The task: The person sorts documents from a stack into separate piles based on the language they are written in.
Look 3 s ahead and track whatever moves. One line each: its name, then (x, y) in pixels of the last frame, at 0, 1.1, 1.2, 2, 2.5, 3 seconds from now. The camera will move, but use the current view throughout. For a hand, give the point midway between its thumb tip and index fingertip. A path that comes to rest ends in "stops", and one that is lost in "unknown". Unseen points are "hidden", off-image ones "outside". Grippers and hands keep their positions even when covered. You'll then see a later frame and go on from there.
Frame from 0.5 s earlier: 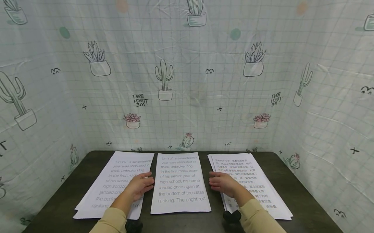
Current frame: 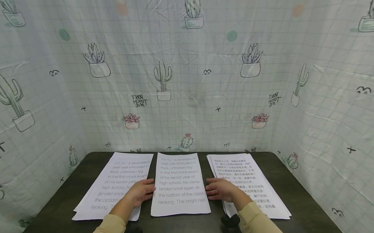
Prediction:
white sheet with English text: (180, 183) (176, 171) (174, 170) (149, 170) (136, 172) (124, 177)
left hand: (161, 183) (158, 180) (156, 178) (130, 180) (117, 183) (104, 186)
right hand: (213, 184) (208, 180) (206, 178) (182, 178) (169, 180) (157, 185)

